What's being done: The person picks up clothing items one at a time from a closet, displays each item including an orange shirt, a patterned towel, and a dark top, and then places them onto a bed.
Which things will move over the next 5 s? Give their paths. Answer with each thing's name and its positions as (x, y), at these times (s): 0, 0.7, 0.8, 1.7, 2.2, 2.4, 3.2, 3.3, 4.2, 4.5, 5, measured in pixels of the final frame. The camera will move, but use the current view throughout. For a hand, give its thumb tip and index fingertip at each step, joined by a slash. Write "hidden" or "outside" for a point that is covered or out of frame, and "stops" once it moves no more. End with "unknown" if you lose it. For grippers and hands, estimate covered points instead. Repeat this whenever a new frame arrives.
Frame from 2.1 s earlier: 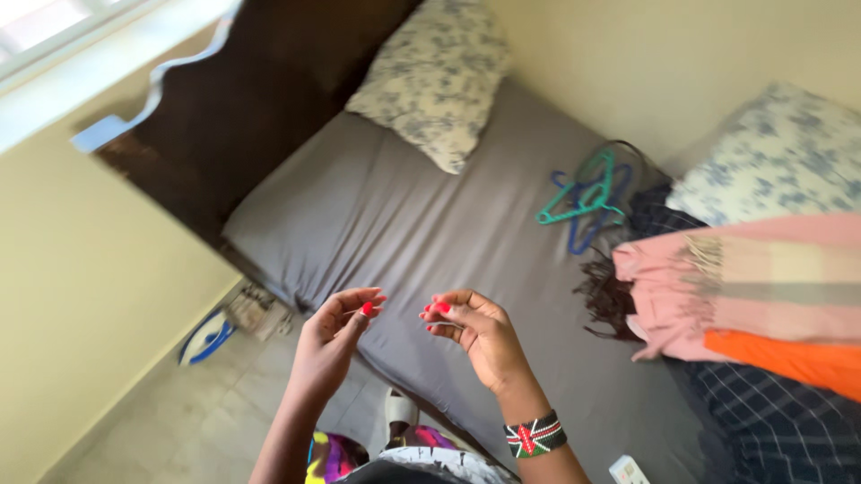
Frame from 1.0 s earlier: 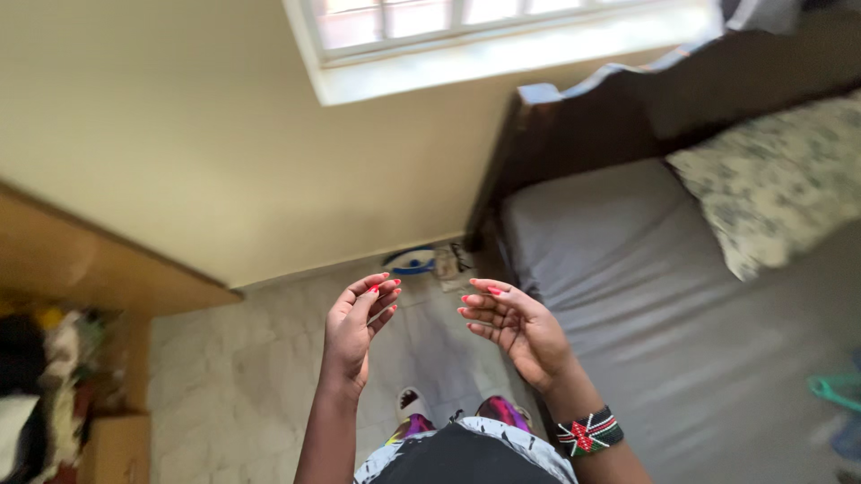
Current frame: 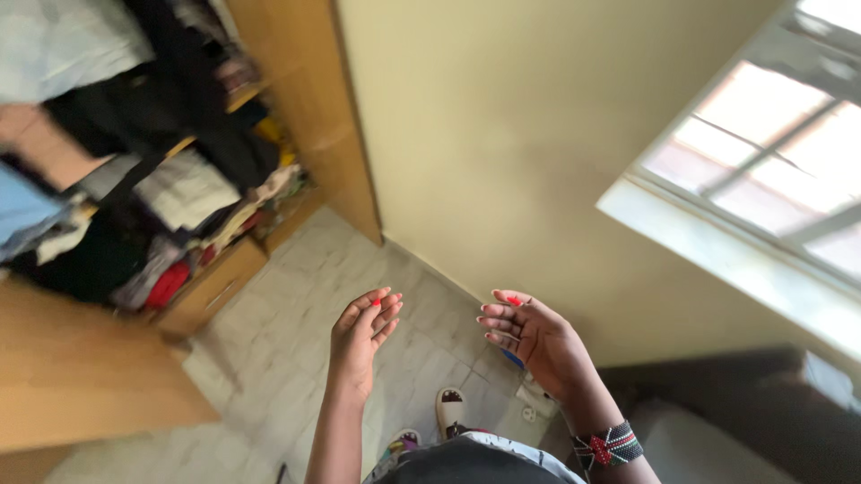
black long-sleeved top: hidden hidden hidden hidden outside outside outside outside outside (125, 47) (124, 125)
left hand: (373, 303)/(384, 292) (278, 318)/(287, 305) (262, 311)/(270, 298) (130, 243)/(144, 233) (96, 205)/(106, 194) (87, 172)/(98, 164) (85, 137)/(98, 134) (104, 161)/(115, 157) (108, 135)/(116, 129) (51, 83)/(97, 73) (27, 82)/(62, 71)
right hand: (524, 298)/(496, 296) (402, 246)/(384, 255) (379, 238)/(361, 247) (226, 160)/(215, 169) (180, 94)/(173, 108) (168, 62)/(160, 78) (92, 14)/(89, 21) outside/(76, 2) outside outside (72, 24)/(64, 61)

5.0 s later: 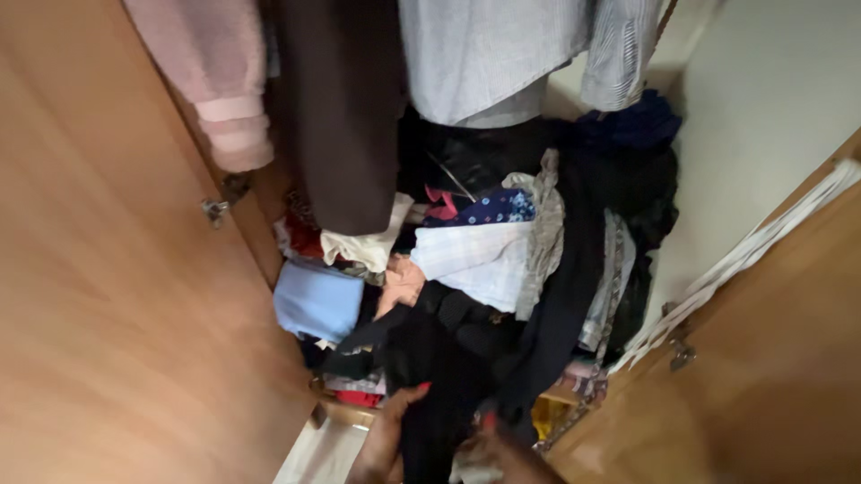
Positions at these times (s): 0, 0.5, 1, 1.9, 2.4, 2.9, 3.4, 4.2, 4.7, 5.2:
black long-sleeved top: (437, 383) (419, 470) outside outside outside outside outside outside outside outside
left hand: (421, 385)/(450, 395) outside outside outside outside outside outside outside outside outside
right hand: (501, 400)/(460, 394) (509, 430)/(474, 418) outside outside outside outside outside outside outside outside

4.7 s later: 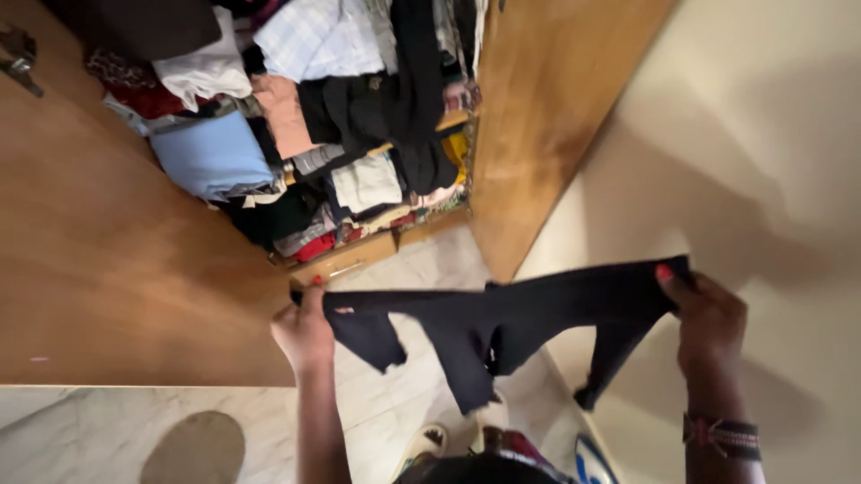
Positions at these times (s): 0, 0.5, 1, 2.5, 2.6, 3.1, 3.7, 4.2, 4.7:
black long-sleeved top: (487, 323) (469, 322) (479, 334) outside outside hidden hidden hidden hidden
left hand: (320, 285)/(330, 308) (325, 274)/(355, 280) (412, 302)/(431, 262) outside outside outside outside outside outside
right hand: (661, 275)/(662, 274) (633, 321)/(623, 316) (583, 349)/(573, 337) outside outside outside unknown

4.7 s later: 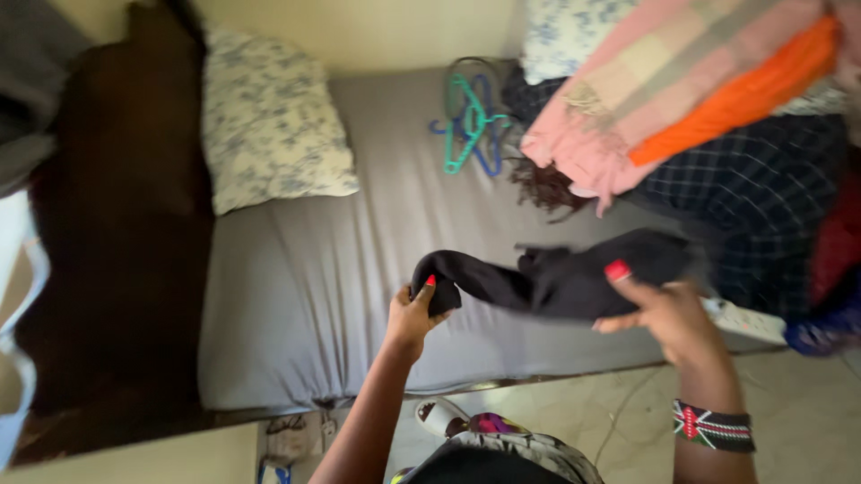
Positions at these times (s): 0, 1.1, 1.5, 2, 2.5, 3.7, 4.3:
black long-sleeved top: (572, 280) (675, 128) (722, 60) (722, 60) (722, 60) hidden hidden
left hand: (430, 280)/(433, 286) (447, 283)/(456, 276) (419, 296)/(432, 284) (351, 312)/(365, 297) (274, 344)/(289, 322) outside outside

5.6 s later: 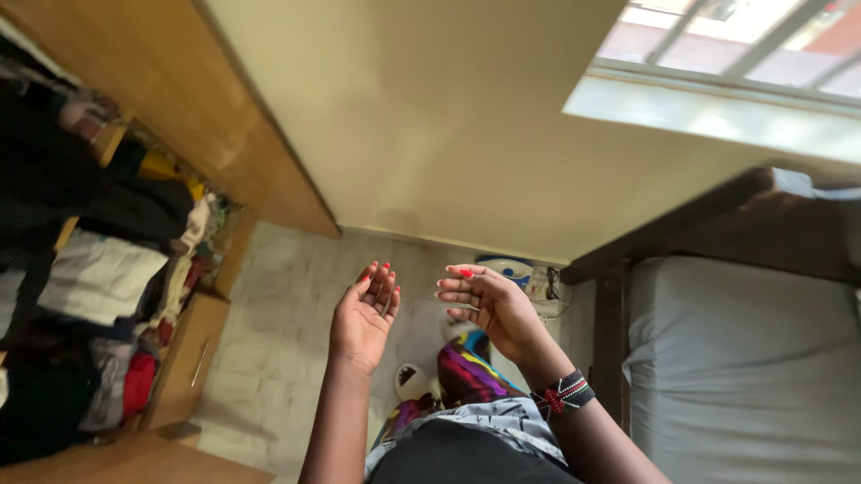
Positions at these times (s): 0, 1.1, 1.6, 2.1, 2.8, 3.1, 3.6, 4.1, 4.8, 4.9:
left hand: (367, 281)/(374, 268) (217, 287)/(221, 273) (158, 321)/(160, 309) (43, 327)/(50, 317) outside outside outside outside outside outside
right hand: (478, 275)/(455, 270) (270, 206)/(260, 221) (201, 216)/(201, 229) (106, 214)/(109, 228) (10, 168)/(19, 187) outside outside outside outside outside

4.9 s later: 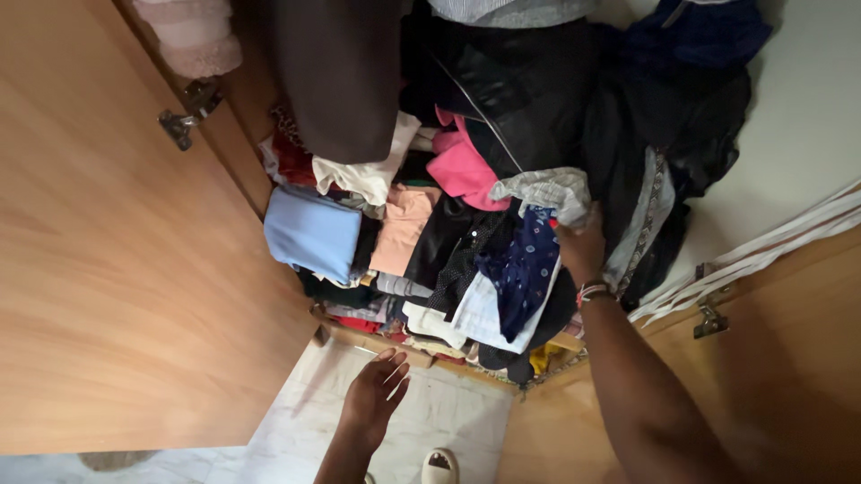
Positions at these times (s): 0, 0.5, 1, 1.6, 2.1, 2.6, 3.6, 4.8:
light grey buttoned top: (554, 192) (547, 219) (524, 318) (477, 334) (331, 352) (351, 371) outside outside
left hand: (382, 364)/(390, 353) (397, 357)/(409, 350) (449, 322)/(480, 338) (444, 337)/(459, 339) (281, 368)/(298, 363) (346, 356)/(365, 354) outside outside
right hand: (562, 226)/(601, 199) (569, 283)/(568, 273) (549, 371)/(512, 350) (525, 351)/(494, 341) (517, 293)/(489, 294) (466, 373)/(443, 352) outside/(435, 453) outside

